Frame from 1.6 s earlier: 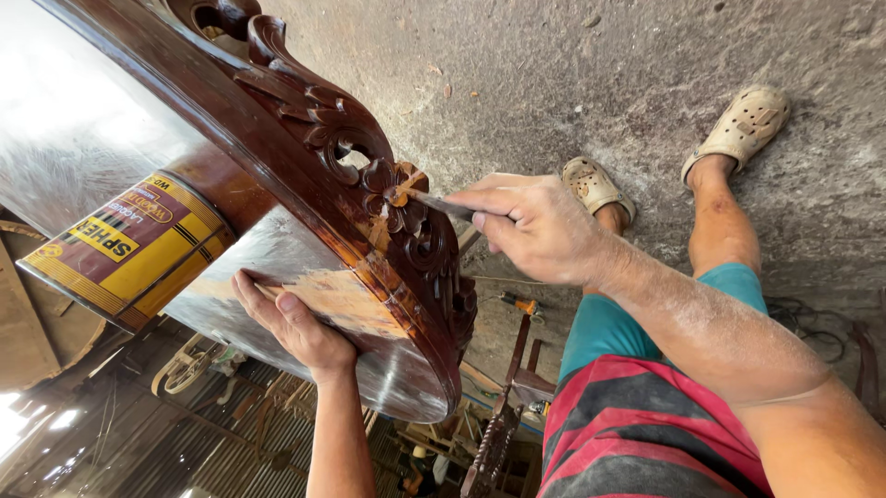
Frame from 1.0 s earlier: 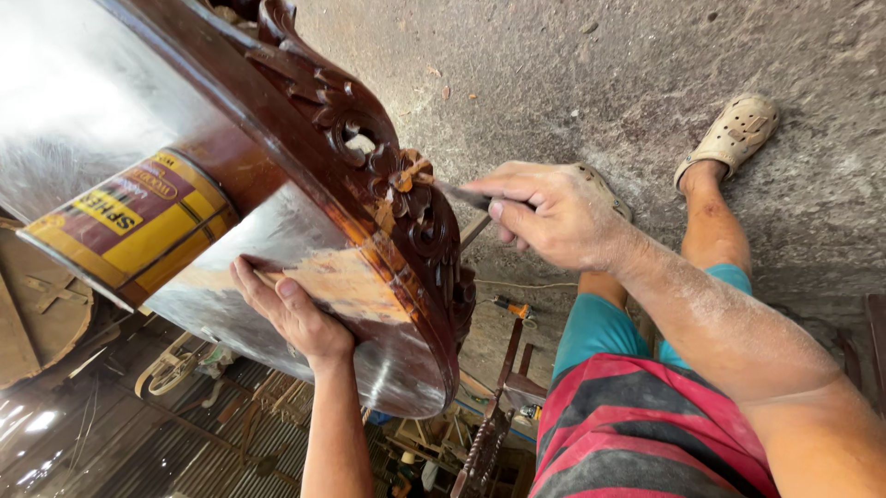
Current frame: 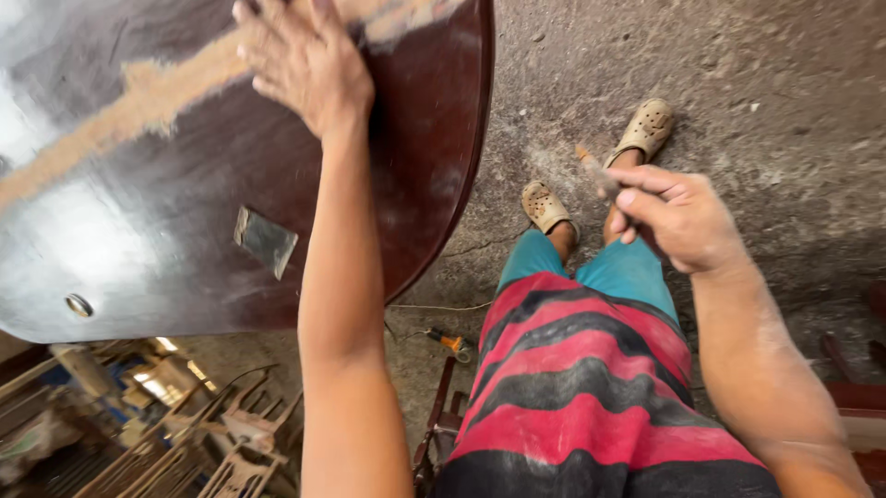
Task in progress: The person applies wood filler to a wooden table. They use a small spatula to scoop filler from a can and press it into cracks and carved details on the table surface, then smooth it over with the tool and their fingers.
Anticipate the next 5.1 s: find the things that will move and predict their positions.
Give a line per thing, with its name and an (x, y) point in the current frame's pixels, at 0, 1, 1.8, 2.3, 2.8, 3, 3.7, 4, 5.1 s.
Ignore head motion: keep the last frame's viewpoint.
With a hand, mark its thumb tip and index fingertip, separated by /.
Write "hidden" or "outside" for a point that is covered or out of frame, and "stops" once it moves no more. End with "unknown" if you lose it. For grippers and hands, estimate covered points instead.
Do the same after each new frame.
small pointed metal spatula: (604, 180) (723, 335) (642, 267) (294, 316) (299, 301) (343, 248) hidden hidden (177, 140)
yellow can of wood filler: outside outside outside outside outside outside outside outside (256, 217)
left hand: (316, 3)/outside (512, 322)/(500, 298) (376, 361)/(372, 344) (417, 351)/(424, 348) (391, 348)/(397, 342) (396, 344)/(403, 338) (455, 357)/(454, 349) (500, 381)/(505, 375) (137, 195)/(120, 210)
right hand: (621, 200)/(601, 180) (726, 340)/(711, 310) (651, 287)/(628, 253) (311, 315)/(298, 313) (310, 307)/(298, 299) (358, 262)/(347, 247) outside outside (212, 177)/(159, 132)

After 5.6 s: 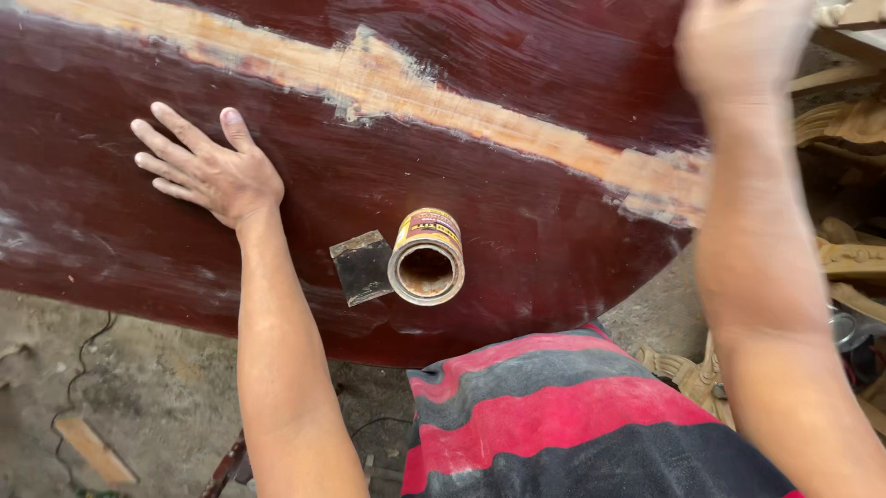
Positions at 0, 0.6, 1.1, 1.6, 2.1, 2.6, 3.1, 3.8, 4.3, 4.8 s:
small pointed metal spatula: (542, 129) (566, 38) (576, 36) (558, 61) (548, 56) (552, 44) (569, 50) (554, 48) stops
right hand: outside/(706, 3) (596, 47)/(585, 44) (602, 60)/(593, 44) (589, 78)/(576, 65) (582, 68)/(574, 63) (583, 68)/(576, 60) (587, 75)/(577, 61) (582, 71)/(576, 61) (581, 78)/(574, 68) (586, 78)/(579, 67)

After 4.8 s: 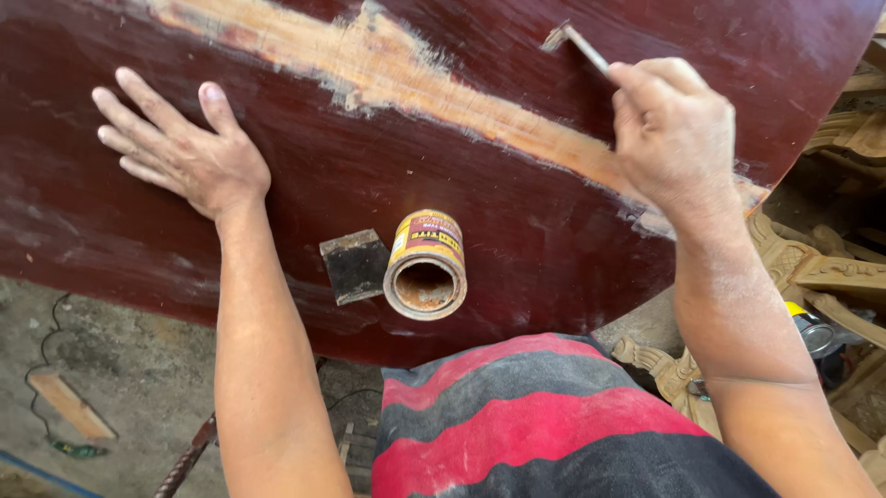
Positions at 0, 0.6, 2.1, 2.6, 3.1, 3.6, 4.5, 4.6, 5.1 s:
small pointed metal spatula: (591, 54) (581, 67) (563, 479) (564, 480) (602, 469) (606, 444) (455, 409) (446, 409) (425, 417)
left hand: (208, 88)/(127, 72) (208, 90)/(119, 78) (252, 177)/(190, 122) (248, 197)/(203, 148) (326, 351)/(277, 327) (413, 387)/(378, 362) (270, 353)/(241, 315) (272, 359)/(240, 321) (255, 339)/(229, 325)
right hand: (617, 96)/(611, 83) (615, 103)/(604, 92) (564, 494)/(569, 482) (563, 493)/(569, 484) (603, 483)/(607, 470) (606, 457)/(609, 445) (458, 430)/(459, 413) (451, 430)/(452, 412) (427, 440)/(432, 419)

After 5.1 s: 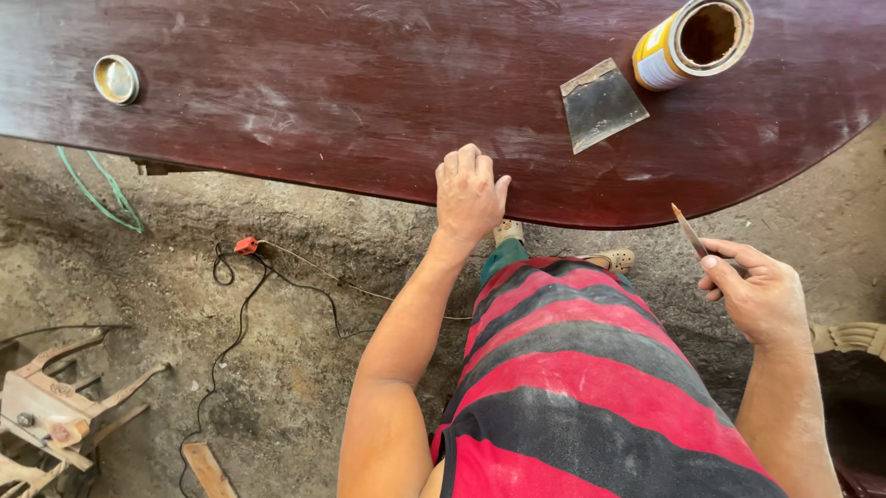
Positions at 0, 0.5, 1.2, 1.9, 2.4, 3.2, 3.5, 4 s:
small pointed metal spatula: (695, 239) (731, 245) outside outside outside outside outside outside
left hand: (511, 181)/(490, 166) (509, 176)/(495, 168) outside stops
right hand: (708, 260)/(702, 243) (741, 265)/(734, 249) outside outside outside outside outside outside

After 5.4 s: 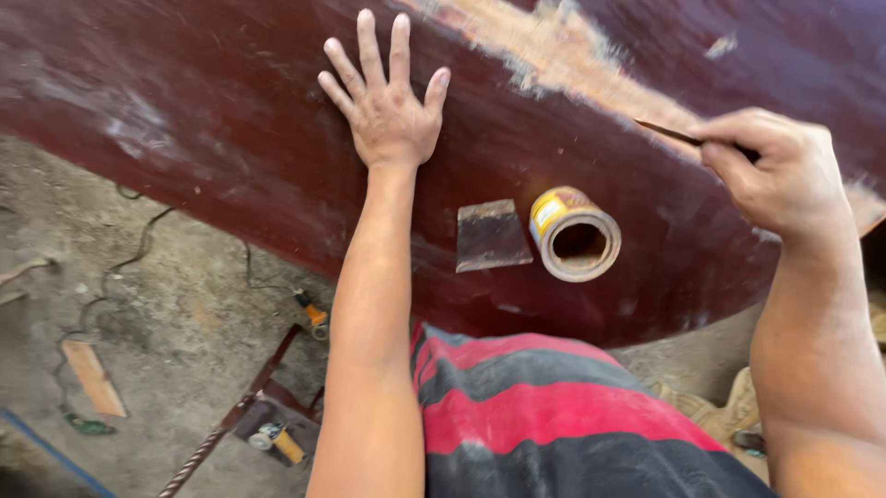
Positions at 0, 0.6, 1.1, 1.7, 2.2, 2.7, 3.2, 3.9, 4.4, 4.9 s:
small pointed metal spatula: (681, 137) (639, 384) (604, 415) (637, 404) (630, 378) (640, 285) (634, 291) (555, 335) (488, 319) (431, 343)
left hand: (446, 70)/(400, 13) (429, 108)/(401, 53) (441, 268)/(446, 243) (620, 419)/(618, 379) (642, 356)/(668, 328) (621, 350)/(652, 315) (623, 351)/(657, 317) (526, 349)/(556, 343) (381, 302)/(420, 296) (385, 309)/(417, 294)
right hand: (713, 148)/(708, 129) (639, 405)/(637, 396) (601, 433)/(603, 426) (640, 421)/(640, 412) (622, 383)/(629, 375) (644, 305)/(630, 271) (642, 304)/(629, 276) (551, 327)/(551, 313) (472, 315)/(481, 305) (423, 342)/(435, 334)

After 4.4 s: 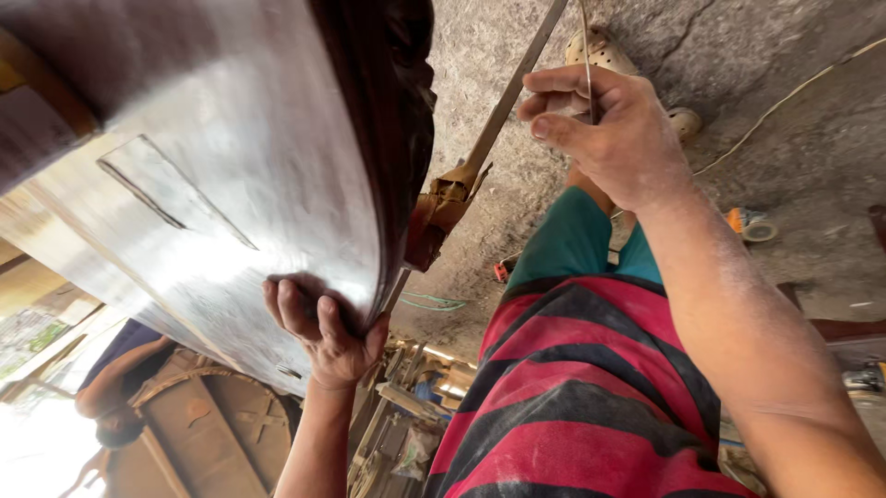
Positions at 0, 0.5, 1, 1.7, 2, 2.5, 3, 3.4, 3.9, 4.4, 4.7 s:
small pointed metal spatula: (588, 72) (719, 163) (516, 230) (526, 240) (529, 244) (660, 314) (556, 341) (482, 352) (446, 389) hidden hidden
left hand: (386, 315)/(329, 292) (361, 333)/(325, 296) (347, 331)/(318, 289) (345, 362)/(321, 336) (322, 351)/(299, 321) (352, 385)/(312, 397) (345, 412)/(321, 410) (317, 426)/(284, 405) (292, 425)/(261, 409) (274, 388)/(241, 395) (280, 388)/(258, 389)
right hand: (536, 130)/(534, 90) (700, 182)/(705, 144) (491, 254)/(501, 226) (488, 218)/(495, 224) (531, 262)/(525, 248) (662, 334)/(669, 321) (562, 359)/(568, 341) (486, 372)/(492, 350) (449, 391)/(447, 372) (409, 371)/(409, 352) (406, 360)/(404, 339)

